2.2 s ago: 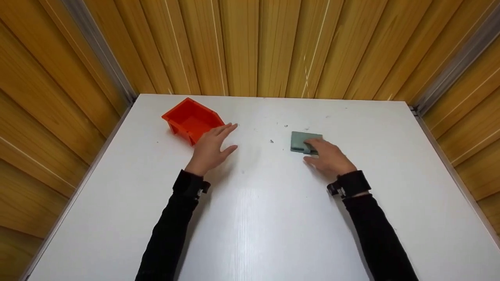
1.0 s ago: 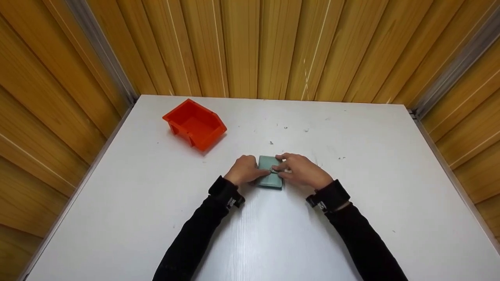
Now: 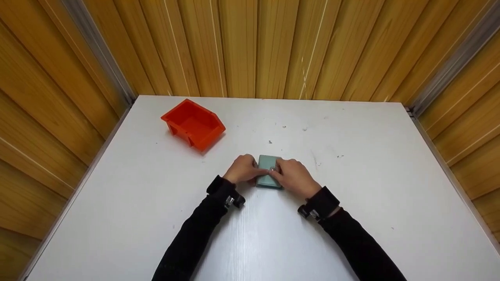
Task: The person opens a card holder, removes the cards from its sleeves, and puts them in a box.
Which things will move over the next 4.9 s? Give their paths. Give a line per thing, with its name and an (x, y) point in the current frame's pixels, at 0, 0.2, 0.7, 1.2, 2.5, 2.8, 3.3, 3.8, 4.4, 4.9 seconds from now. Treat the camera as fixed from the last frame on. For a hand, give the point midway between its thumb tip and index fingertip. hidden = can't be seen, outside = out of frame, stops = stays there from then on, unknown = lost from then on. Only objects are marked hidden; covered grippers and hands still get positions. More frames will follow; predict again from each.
left hand: (267, 175) (267, 175) (276, 167) (280, 165) (271, 170) (270, 164) (284, 167) (255, 166) (250, 174) (250, 175)
right hand: (277, 176) (277, 176) (284, 171) (286, 170) (303, 177) (303, 177) (303, 177) (307, 176) (311, 172) (287, 171)

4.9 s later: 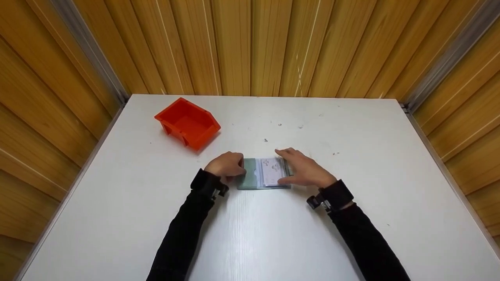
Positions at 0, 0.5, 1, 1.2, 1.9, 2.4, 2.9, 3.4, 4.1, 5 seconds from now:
green card holder: (264, 173) (269, 173) (274, 173) stops
white patterned card: (273, 172) (273, 172) (273, 172) (284, 171) (284, 168) (284, 168) (283, 167) (280, 167) (273, 167) (267, 167)
left hand: (246, 174) (252, 173) (273, 171) (279, 171) (280, 167) (282, 167) (282, 167) (277, 167) (270, 168) (264, 166)

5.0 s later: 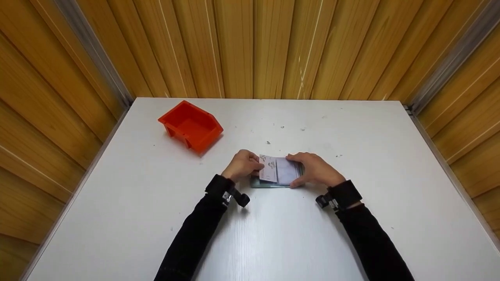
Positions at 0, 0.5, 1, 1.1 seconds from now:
white patterned card: (268, 169) (262, 158) (241, 132) (236, 127)
left hand: (266, 168) (260, 159) (239, 131) (233, 126)

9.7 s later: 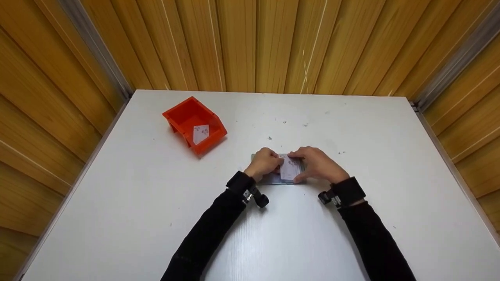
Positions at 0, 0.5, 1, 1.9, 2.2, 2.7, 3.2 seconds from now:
white patterned card: (289, 167) (288, 167) (288, 166) (279, 165) (275, 165) (268, 165) (269, 156)
left hand: (286, 164) (288, 163) (288, 165) (279, 165) (275, 165) (268, 165) (267, 155)

